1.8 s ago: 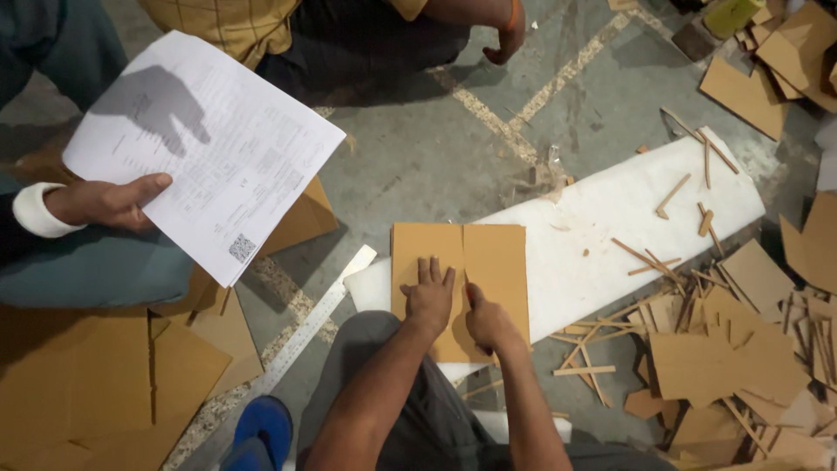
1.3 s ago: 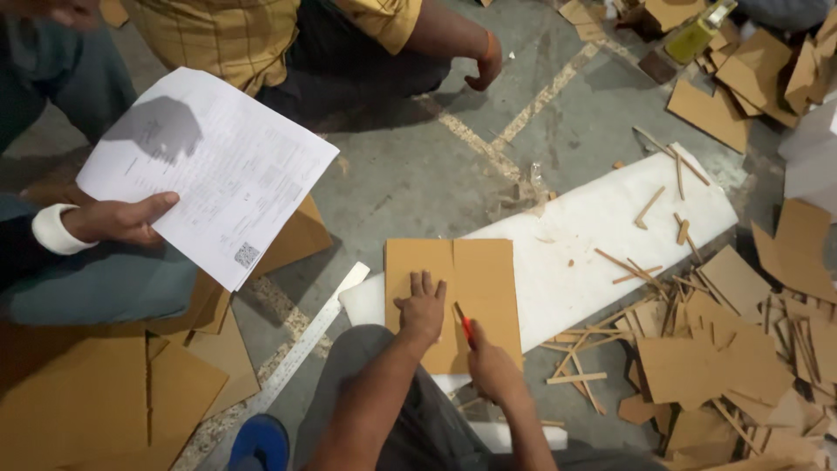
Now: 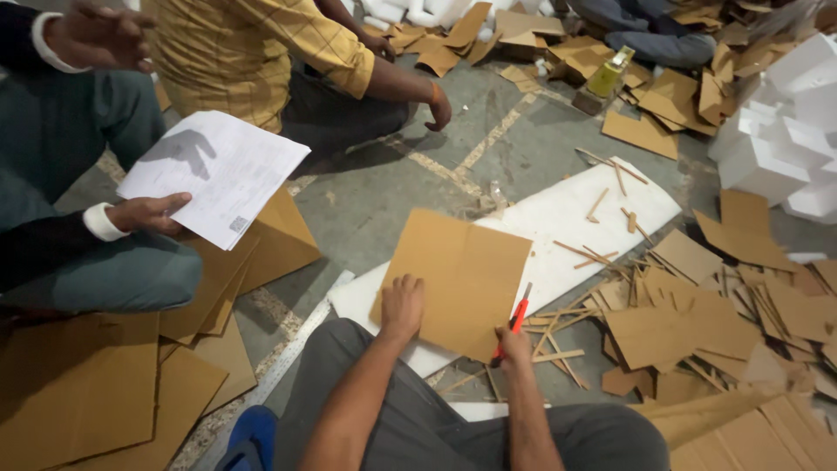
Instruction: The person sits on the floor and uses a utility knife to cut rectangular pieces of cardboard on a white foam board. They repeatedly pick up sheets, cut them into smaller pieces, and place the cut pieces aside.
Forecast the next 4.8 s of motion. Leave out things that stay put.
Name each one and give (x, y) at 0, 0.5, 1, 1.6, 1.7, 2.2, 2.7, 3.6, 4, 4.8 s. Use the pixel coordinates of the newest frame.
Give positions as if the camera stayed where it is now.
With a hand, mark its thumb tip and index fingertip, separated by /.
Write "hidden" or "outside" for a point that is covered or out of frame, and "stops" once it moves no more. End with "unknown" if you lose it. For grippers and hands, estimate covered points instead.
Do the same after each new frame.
stack of brown cardboard sheets: (452, 284) (470, 278) (473, 284) stops
orange utility knife: (515, 323) (456, 345) (456, 351) (474, 380) (493, 364) (476, 308) (476, 303) (478, 325) (480, 345) (489, 357)
left hand: (419, 305)/(418, 285) (455, 317)/(459, 286) (453, 327)/(464, 288) (453, 325)/(463, 285) (452, 325)/(462, 285) (448, 322)/(459, 287) (451, 311)/(460, 287) (454, 307)/(460, 289) (452, 310)/(460, 290) (450, 321)/(461, 289)
right hand: (494, 319)/(494, 316) (449, 323)/(443, 316) (452, 332)/(446, 324) (462, 364)/(469, 362) (477, 360)/(489, 356) (474, 332)/(480, 302) (476, 331)/(479, 302) (479, 354)/(482, 320) (480, 380)/(483, 342) (488, 393)/(494, 355)

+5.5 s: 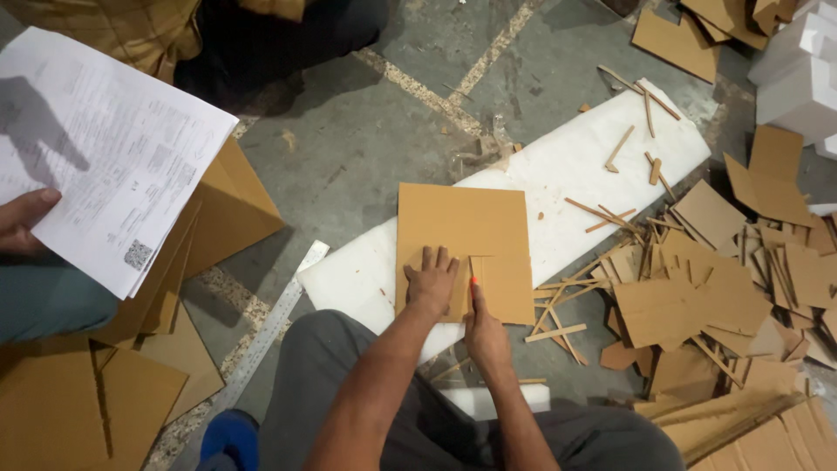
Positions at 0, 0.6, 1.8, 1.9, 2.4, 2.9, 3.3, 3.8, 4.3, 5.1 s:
orange utility knife: (473, 285) (474, 281) (472, 352) (475, 360) (475, 295) (474, 288) (474, 283) (474, 302) (472, 335) (467, 384)
left hand: (443, 311)/(455, 258) (443, 311)/(455, 259) (442, 314)/(453, 259) (442, 315)/(453, 260) (441, 313)/(453, 259) (443, 312)/(455, 257) (443, 308)/(455, 256) (444, 291)/(456, 258) (443, 311)/(454, 257) (445, 313)/(456, 258)
right hand: (472, 315)/(478, 284) (481, 314)/(478, 277) (481, 387)/(479, 345) (480, 396)/(476, 351) (474, 322)/(478, 288) (476, 315)/(478, 284) (475, 313)/(479, 281) (475, 320)/(475, 291) (473, 367)/(475, 335) (490, 377)/(481, 373)

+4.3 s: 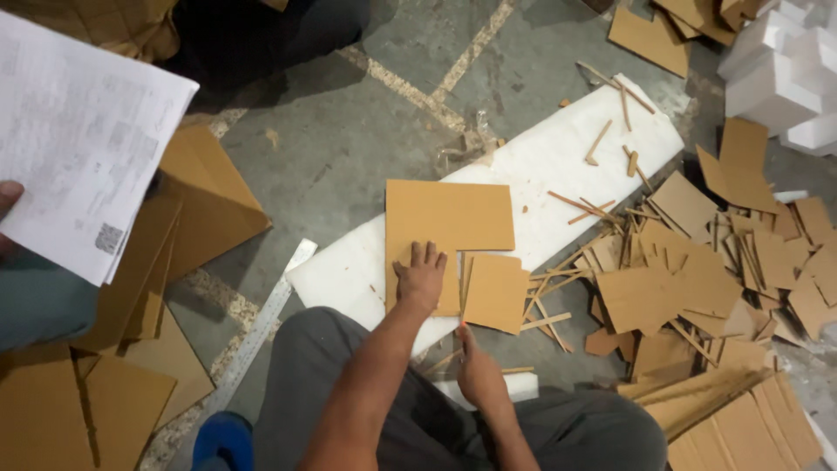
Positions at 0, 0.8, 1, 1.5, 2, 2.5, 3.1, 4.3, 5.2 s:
stack of brown cardboard sheets: (447, 243) (445, 242) (445, 242) (448, 240) (450, 235) (444, 239) (483, 254) (513, 295) (222, 273)
orange utility knife: (462, 327) (453, 372) (474, 355) stops
small square cardboard offcuts: (496, 292) (496, 292) (498, 295) (503, 289) outside outside outside outside hidden
left hand: (433, 308)/(442, 255) (435, 310)/(444, 256) (434, 310)/(444, 256) (435, 308)/(445, 255) (439, 307)/(449, 252) (420, 278)/(440, 255) (468, 301)/(473, 248) (504, 289)/(509, 270) (227, 282)/(209, 278)
right hand: (464, 362)/(465, 330) (481, 371)/(472, 368) (483, 338)/(486, 320) (507, 290)/(516, 285) (526, 283)/(524, 280) (447, 291)/(463, 279) (546, 276)/(556, 268) (577, 312)/(604, 279) (503, 340)/(511, 315)

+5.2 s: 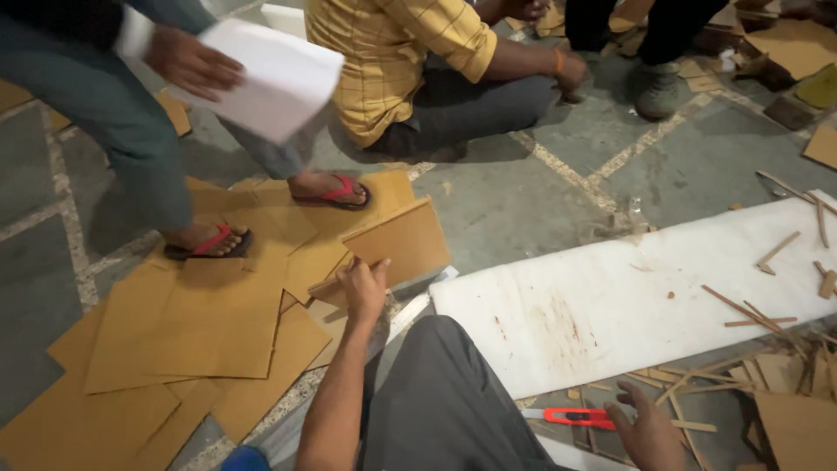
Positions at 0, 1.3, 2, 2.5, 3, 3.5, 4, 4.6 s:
stack of brown cardboard sheets: (386, 255) (412, 243) (414, 242) (432, 214) (448, 233) (486, 272) (512, 266) (535, 291)
left hand: (387, 262)/(376, 256) (416, 247)/(402, 240) (418, 246)/(404, 245) (428, 228)/(416, 220) (430, 231)/(448, 226) (471, 271)/(483, 260) (494, 274)/(491, 258) (523, 288)/(514, 273)
right hand: (609, 407)/(623, 385) (579, 403)/(590, 378) (577, 405)/(590, 380) (581, 396)/(588, 377) (574, 360)/(589, 331) (565, 357)/(564, 338) (625, 369)/(653, 342) (612, 365)/(648, 344)

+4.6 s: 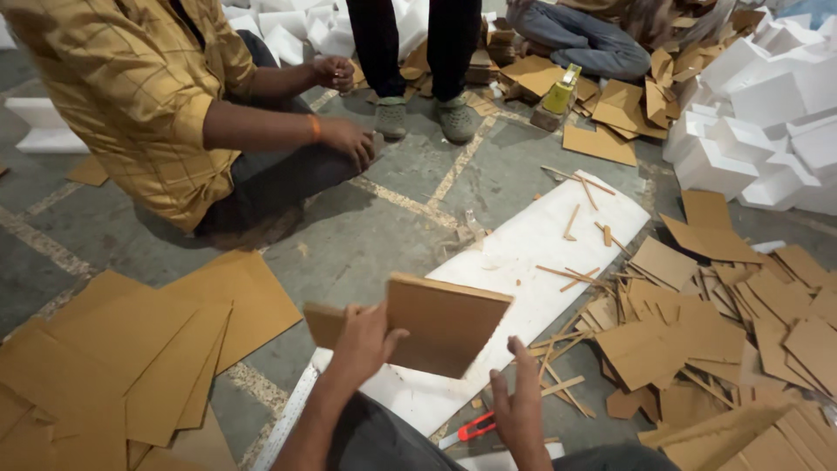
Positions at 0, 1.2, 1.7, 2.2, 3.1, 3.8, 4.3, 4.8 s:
stack of brown cardboard sheets: (416, 330) (402, 329) (399, 331) (399, 331) (405, 345) (392, 330) stops
left hand: (404, 332)/(392, 320) (409, 328)/(416, 321) (405, 327)/(412, 321) (407, 321)/(411, 320) (430, 330)/(433, 328) (421, 345)/(425, 318) (427, 361)/(430, 316) (521, 347)/(526, 335)
right hand: (498, 371)/(518, 341) (473, 363)/(483, 345) (471, 350)/(478, 348) (468, 355)/(478, 334) (441, 366)/(439, 334) (455, 378)/(452, 351) (449, 379)/(436, 350) (453, 380)/(441, 359)

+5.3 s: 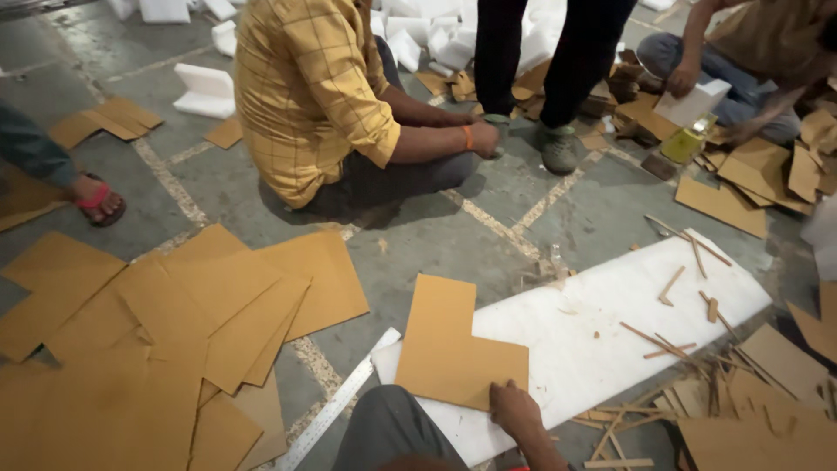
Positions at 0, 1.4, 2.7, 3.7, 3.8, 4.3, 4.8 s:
orange utility knife: (521, 467) (521, 467) (521, 467) (521, 467) outside (546, 433) (540, 373)
left hand: (602, 400)/(612, 373) (496, 392)/(509, 342) (497, 394)/(506, 335) (492, 400)/(508, 343) stops
right hand: (498, 412)/(498, 397) (526, 464)/(524, 456) (514, 410)/(516, 395) (544, 460)/(545, 450) outside/(541, 469) (554, 467)/(555, 426) (532, 398)/(552, 369)

